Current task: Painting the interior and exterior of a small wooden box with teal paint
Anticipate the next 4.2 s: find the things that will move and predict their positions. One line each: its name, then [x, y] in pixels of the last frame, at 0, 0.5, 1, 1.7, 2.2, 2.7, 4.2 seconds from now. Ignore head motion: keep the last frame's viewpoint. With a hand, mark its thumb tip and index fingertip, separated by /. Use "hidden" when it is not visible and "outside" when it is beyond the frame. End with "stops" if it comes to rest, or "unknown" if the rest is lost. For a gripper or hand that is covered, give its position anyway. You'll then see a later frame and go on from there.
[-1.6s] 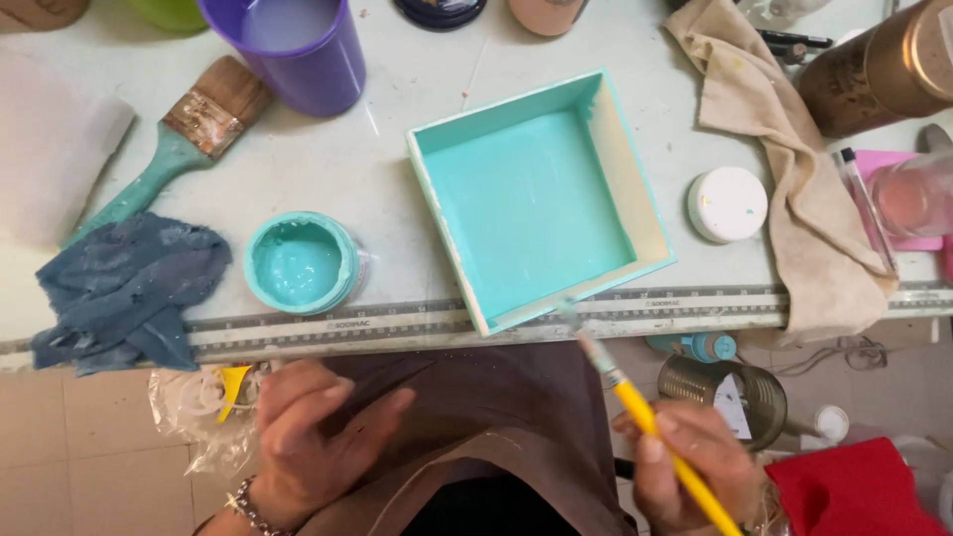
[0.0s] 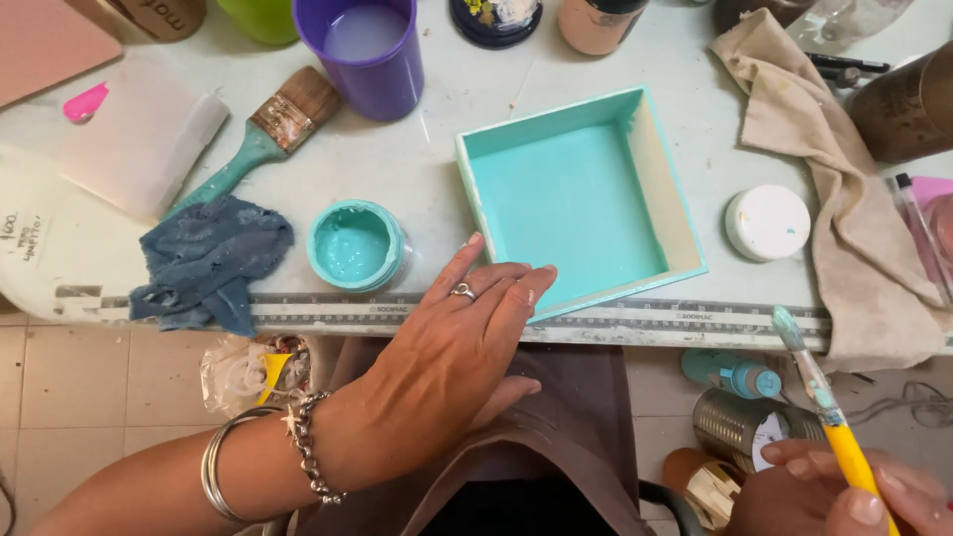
yellow-handled paintbrush: [841, 441] hidden hidden [533, 271] [685, 357] [804, 432] [795, 485]
square teal wooden box: [578, 203] [578, 203] [578, 203] [580, 215] [597, 249] stops
blue paint-stained rag: [209, 264] [209, 264] [222, 243] [230, 236] [232, 235] [224, 258] [224, 258]
left hand: [530, 391]/[549, 282] [436, 380]/[397, 350] [231, 289]/[216, 275] [214, 285]/[216, 266] [212, 281]/[211, 262] [299, 375]/[308, 377] [500, 343]/[495, 284]

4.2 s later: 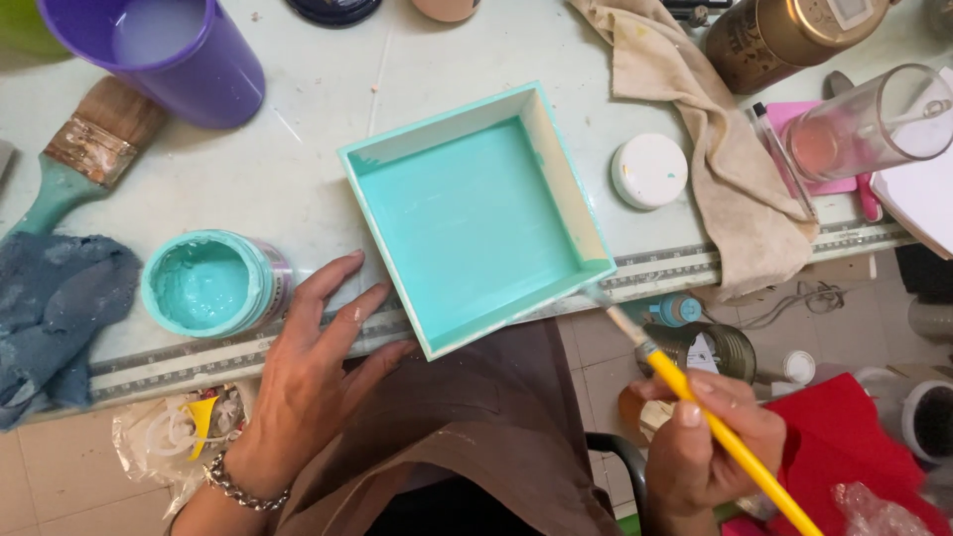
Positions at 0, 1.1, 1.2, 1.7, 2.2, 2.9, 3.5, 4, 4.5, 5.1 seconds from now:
yellow-handled paintbrush: [700, 414] [707, 403] [671, 417] [625, 427] [621, 418] [690, 399] [658, 410] [671, 406] [628, 415] [654, 409]
left hand: [405, 342]/[383, 283] [396, 334]/[372, 309] stops
right hand: [684, 404]/[700, 397] [700, 402]/[714, 396] [661, 418]/[671, 402] [634, 440]/[639, 416] [612, 419]/[629, 414] [683, 389]/[698, 382] [649, 405]/[663, 396] [659, 402]/[678, 395] [623, 429]/[632, 416] [654, 420]/[665, 412]

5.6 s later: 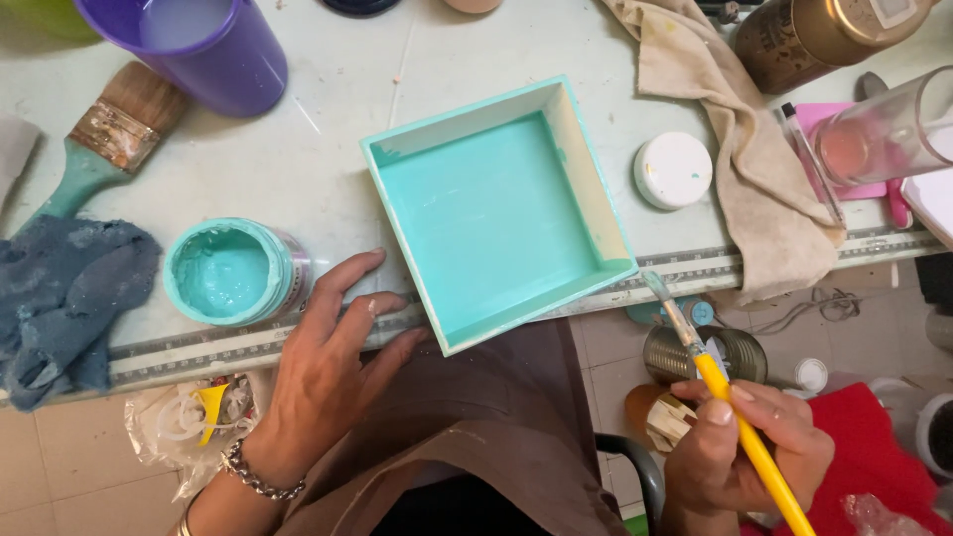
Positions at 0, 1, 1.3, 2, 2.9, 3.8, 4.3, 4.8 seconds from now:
yellow-handled paintbrush: [730, 405] [796, 413] [812, 428] [725, 410] [658, 428] [682, 420] [657, 433] [647, 438]
blue paint-stained rag: [69, 304] [69, 304] [69, 304] [69, 304] [97, 276] [104, 272] stops
left hand: [415, 329]/[397, 304] [494, 385]/[499, 320] [604, 320]/[583, 272] [625, 331]/[634, 289] [113, 284]/[78, 290] [117, 286]/[90, 307] [110, 281]/[95, 289] [115, 278]/[94, 298]
right hand: [724, 400]/[738, 400] [787, 419]/[804, 414] [821, 432]/[835, 433] [713, 399]/[730, 395] [650, 437]/[663, 427] [671, 417]/[676, 410] [643, 431]/[653, 425] [639, 444]/[650, 433]

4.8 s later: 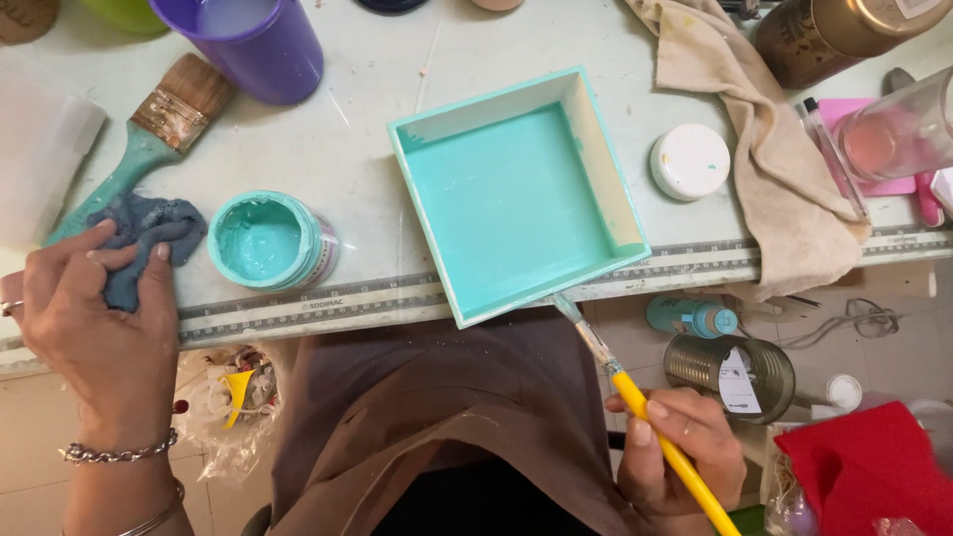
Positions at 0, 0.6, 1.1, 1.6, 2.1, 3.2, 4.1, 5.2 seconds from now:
yellow-handled paintbrush: [646, 415] [632, 415] [615, 414] [652, 400] [576, 407] [572, 412] [620, 403] [612, 184]
right hand: [639, 420]/[650, 410] [625, 423]/[640, 412] [615, 423]/[632, 412] [643, 403]/[649, 389] [582, 431]/[589, 414] [593, 437]/[592, 412] [625, 420]/[636, 403] [561, 205]/[560, 225]

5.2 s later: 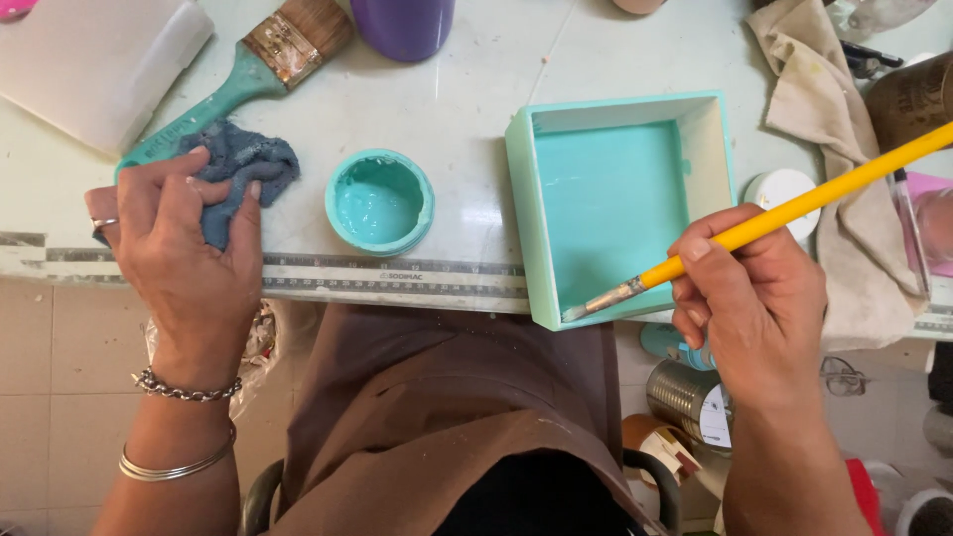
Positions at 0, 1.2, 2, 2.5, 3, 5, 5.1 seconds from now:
yellow-handled paintbrush: [759, 226] [778, 429] [689, 438] [729, 436] [633, 444] hidden [782, 256]
blue paint-stained rag: [238, 170] [238, 173] [235, 172] [240, 173] [238, 172] [196, 203] [196, 203]
left hand: [251, 183]/[226, 201] [243, 189]/[223, 204] [245, 187]/[222, 205] [244, 188]/[226, 187] [244, 186]/[225, 188] [511, 162]/[466, 101] [510, 231]/[464, 145]
right hand: [696, 235]/[686, 254] [748, 413]/[747, 401] [685, 448]/[694, 431] [724, 436]/[741, 427] [647, 469]/[663, 449] unknown

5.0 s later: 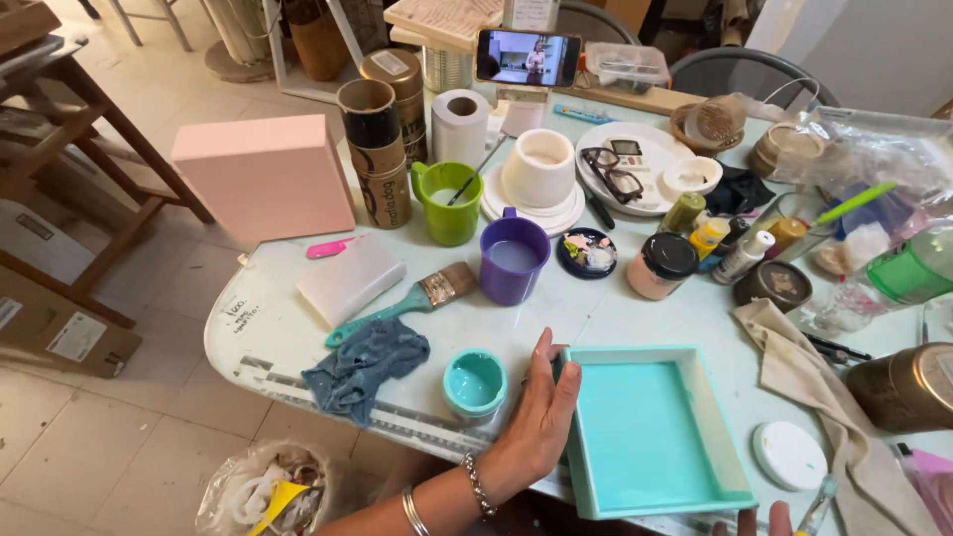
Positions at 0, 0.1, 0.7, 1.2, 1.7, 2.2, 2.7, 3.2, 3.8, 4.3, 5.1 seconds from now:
yellow-handled paintbrush: hidden [811, 503] [722, 504] [630, 505] [598, 475] [596, 473] [589, 478] [651, 504] outside outside outside
square teal wooden box: [652, 430] [656, 434] [616, 398] stops
open jar of teal paint: [475, 384] [475, 384] [475, 384] [479, 399] [479, 405] [482, 403] [481, 401] [481, 398] stops
left hand: [571, 368]/[546, 334] [567, 407]/[542, 358] [499, 490]/[465, 427] [498, 426]/[473, 364] [495, 428]/[479, 370] [498, 429]/[480, 365] [496, 424]/[479, 365] [487, 425]/[473, 362] [491, 421]/[468, 356] stops

